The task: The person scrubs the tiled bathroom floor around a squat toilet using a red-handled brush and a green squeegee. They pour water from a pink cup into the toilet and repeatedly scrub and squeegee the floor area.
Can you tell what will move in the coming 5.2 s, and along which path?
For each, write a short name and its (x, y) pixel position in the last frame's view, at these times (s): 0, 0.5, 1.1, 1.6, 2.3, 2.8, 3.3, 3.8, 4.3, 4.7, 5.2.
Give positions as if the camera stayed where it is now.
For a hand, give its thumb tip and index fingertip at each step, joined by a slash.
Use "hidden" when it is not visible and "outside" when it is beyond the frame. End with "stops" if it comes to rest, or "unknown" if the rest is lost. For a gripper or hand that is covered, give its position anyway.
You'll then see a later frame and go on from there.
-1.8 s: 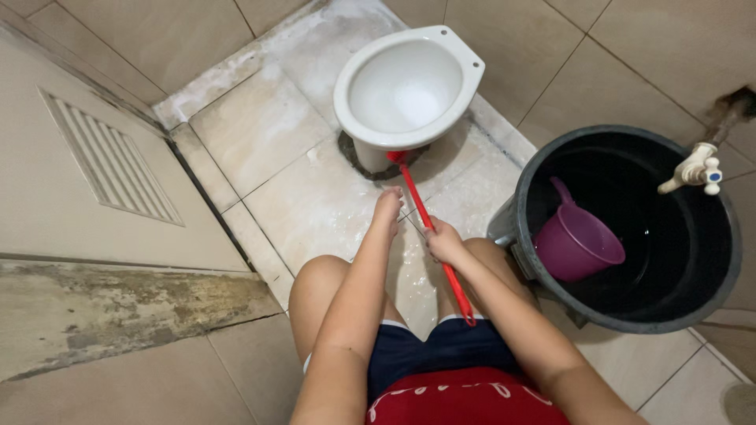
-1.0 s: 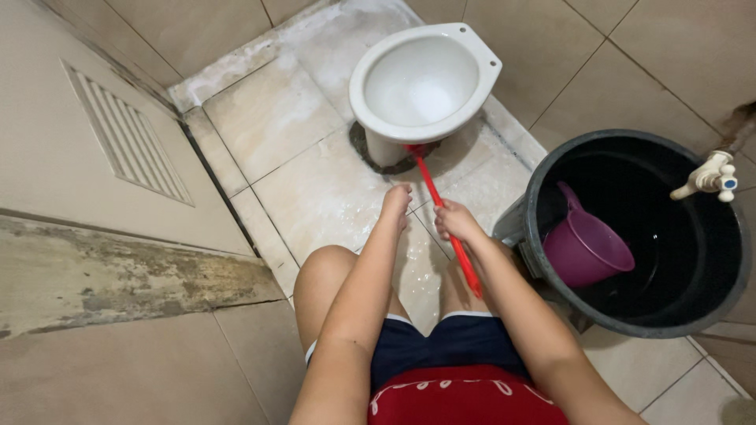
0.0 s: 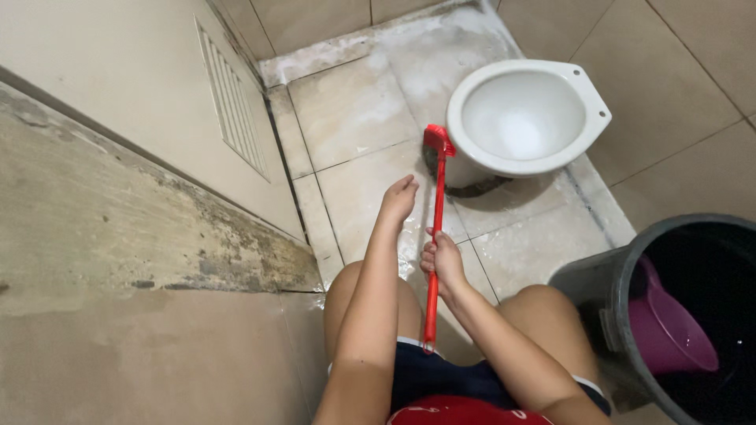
red-handled toilet brush: (437, 224) (437, 213) (436, 182) (433, 191) (480, 252) (573, 302) (582, 270) (569, 252) (511, 227) (526, 226) (607, 65)
pink plastic dipper cup: (670, 331) (670, 331) (670, 331) (670, 331) (670, 331) (670, 331) (651, 339) (601, 285) (600, 299) (641, 322) (605, 211)
left hand: (415, 182)/(413, 177) (420, 184)/(421, 181) (417, 174)/(421, 171) (425, 178)/(428, 176) (463, 201)/(465, 202) (534, 267)/(550, 248) (566, 258)/(580, 254) (562, 253)/(574, 248) (521, 231)/(516, 228) (543, 223)/(546, 215) (637, 69)/(637, 64)
right hand: (439, 233)/(429, 231) (436, 233)/(432, 231) (437, 189)/(426, 188) (433, 199)/(429, 205) (489, 265)/(475, 264) (576, 294)/(556, 290) (639, 298)/(632, 294) (626, 328)/(645, 320) (598, 313)/(611, 319) (709, 349)/(703, 354) (751, 202)/(749, 224)

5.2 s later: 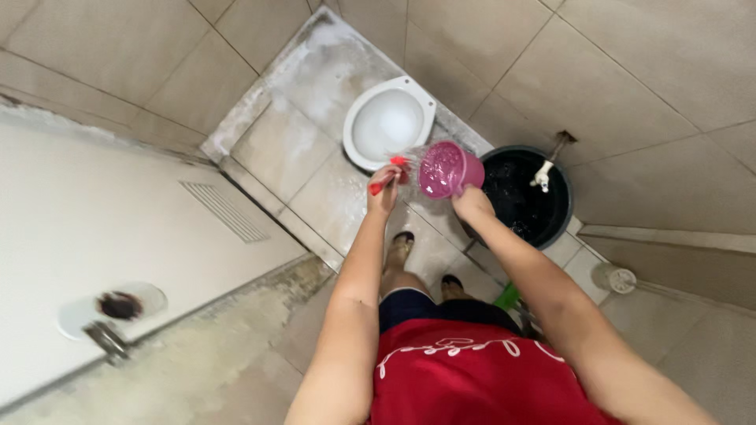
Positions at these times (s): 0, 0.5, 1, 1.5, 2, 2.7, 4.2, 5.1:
red-handled toilet brush: (387, 177) (355, 152) (365, 155) (400, 187) (446, 250) (633, 329) (675, 292) (675, 292)
pink plastic dipper cup: (449, 170) (415, 137) (419, 112) (481, 209) (502, 210) stops
green floor squeegee with gray pole: (520, 309) (520, 309) (520, 309) (520, 309) (520, 309) (520, 309) outside (496, 251)
left hand: (397, 175)/(397, 172) (353, 142)/(353, 139) (355, 141)/(358, 139) (387, 178)/(400, 170) (464, 248)/(477, 249) (642, 316)/(647, 306) (601, 308)/(597, 303) (501, 274)/(505, 252)
right hand: (453, 199)/(463, 198) (405, 158)/(415, 152) (409, 144)/(411, 135) (457, 206)/(454, 204) (487, 254)/(488, 236) (708, 342)/(708, 342) (655, 380)/(655, 375) (478, 267)/(476, 261)

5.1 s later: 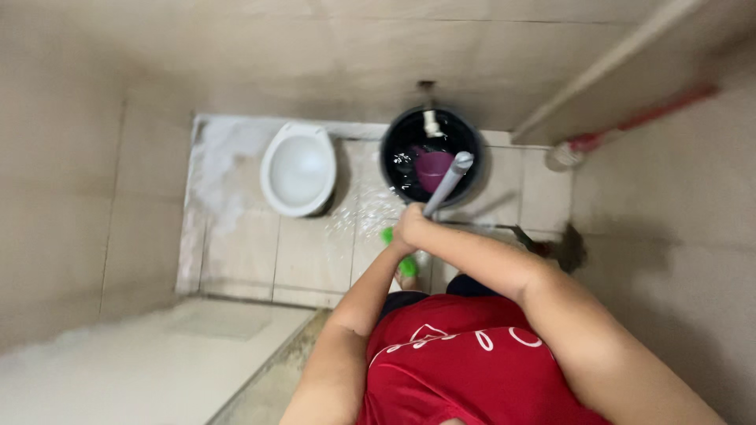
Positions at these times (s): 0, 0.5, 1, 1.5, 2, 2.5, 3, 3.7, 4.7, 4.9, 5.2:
pink plastic dipper cup: (433, 170) (433, 170) (433, 170) (424, 148) (429, 174) (385, 163) (306, 169) (341, 115) (311, 146) (319, 126) (398, 166)
green floor squeegee with gray pole: (428, 213) (371, 218) (395, 189) (393, 186) (355, 225) (317, 269) (298, 236) (312, 230) (313, 254) (315, 254) (338, 241)
left hand: (436, 229)/(429, 210) (362, 205)/(361, 206) (388, 159)/(385, 160) (385, 157)/(382, 160) (345, 203)/(340, 203) (301, 251)/(304, 256) (273, 233)/(265, 231) (268, 223)/(266, 216) (271, 245)/(269, 243) (278, 252)/(274, 246) (313, 241)/(310, 234)
right hand: (410, 238)/(408, 233) (414, 193)/(415, 191) (431, 160)/(423, 151) (433, 160)/(441, 155) (432, 179)/(435, 183) (395, 171)/(399, 174) (298, 178)/(305, 184) (305, 130)/(312, 133) (283, 174)/(287, 165) (290, 161)/(293, 156) (368, 181)/(366, 187)

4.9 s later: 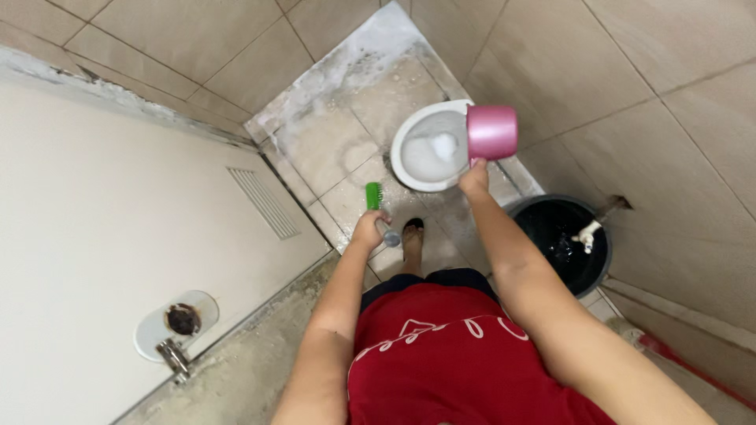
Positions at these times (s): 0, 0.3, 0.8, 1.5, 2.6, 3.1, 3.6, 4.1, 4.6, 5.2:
pink plastic dipper cup: (491, 132) (511, 223) (540, 247) stops
green floor squeegee with gray pole: (380, 222) (419, 238) (478, 306) (495, 346) (613, 410) outside outside (548, 396) outside (424, 286)
left hand: (385, 226)/(387, 218) (419, 244)/(420, 234) (471, 315)/(472, 304) (485, 362)/(491, 356) (591, 424)/(595, 419) outside outside (554, 424)/(552, 411) outside (432, 294)/(433, 288)
right hand: (468, 165)/(473, 162) (505, 240)/(498, 243) (551, 305)/(537, 294) (501, 381)/(495, 383) outside outside outside (561, 424)/outside outside (461, 334)/(468, 344)

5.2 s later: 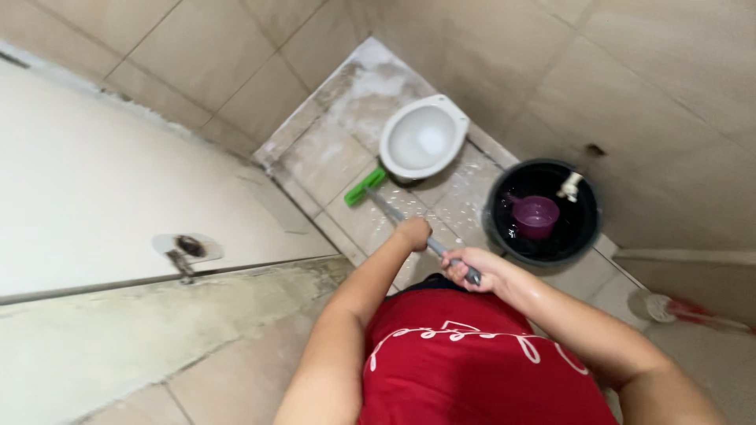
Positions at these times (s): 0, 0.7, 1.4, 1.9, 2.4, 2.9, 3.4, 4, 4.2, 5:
green floor squeegee with gray pole: (409, 227) (349, 110) (308, 34) (280, 17) (266, 6) (264, 5) outside outside outside (285, 0)
left hand: (421, 243)/(422, 239) (371, 133)/(372, 136) (314, 69)/(316, 71) (280, 53)/(280, 55) (265, 37)/(269, 34) (266, 28)/(264, 29) (268, 5)/(269, 8) outside/(262, 6) (280, 3)/(282, 11) (285, 24)/(282, 29)
right hand: (444, 256)/(450, 262) (365, 139)/(367, 141) (298, 62)/(295, 60) (255, 39)/(246, 38) (241, 27)/(233, 24) (249, 26)/(240, 21) (253, 16)/(243, 11) (243, 6)/(234, 4) (258, 9)/(249, 4) (260, 28)/(253, 26)

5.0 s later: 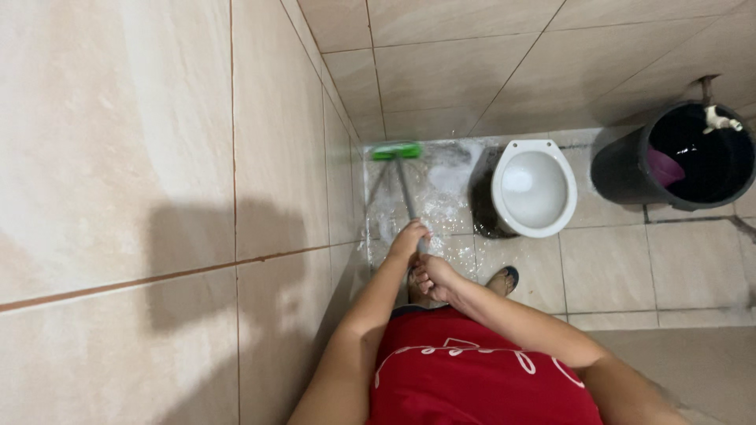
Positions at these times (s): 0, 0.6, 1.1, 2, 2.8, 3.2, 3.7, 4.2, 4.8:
green floor squeegee with gray pole: (411, 211) (405, 199) (400, 212) (390, 214) (452, 212) (467, 212) (504, 227) (519, 234) (524, 229)
left hand: (432, 231)/(430, 237) (427, 213)/(425, 217) (415, 225)/(418, 231) (405, 233)/(405, 234) (469, 239)/(464, 242) (490, 238)/(485, 240) (516, 261)/(519, 258) (534, 267)/(532, 269) (547, 259)/(541, 260)
right hand: (419, 257)/(418, 264) (416, 237)/(415, 243) (408, 250)/(408, 259) (393, 257)/(390, 267) (457, 261)/(457, 268) (482, 262)/(483, 269) (525, 270)/(533, 283) (546, 282)/(546, 293) (555, 278)/(562, 291)

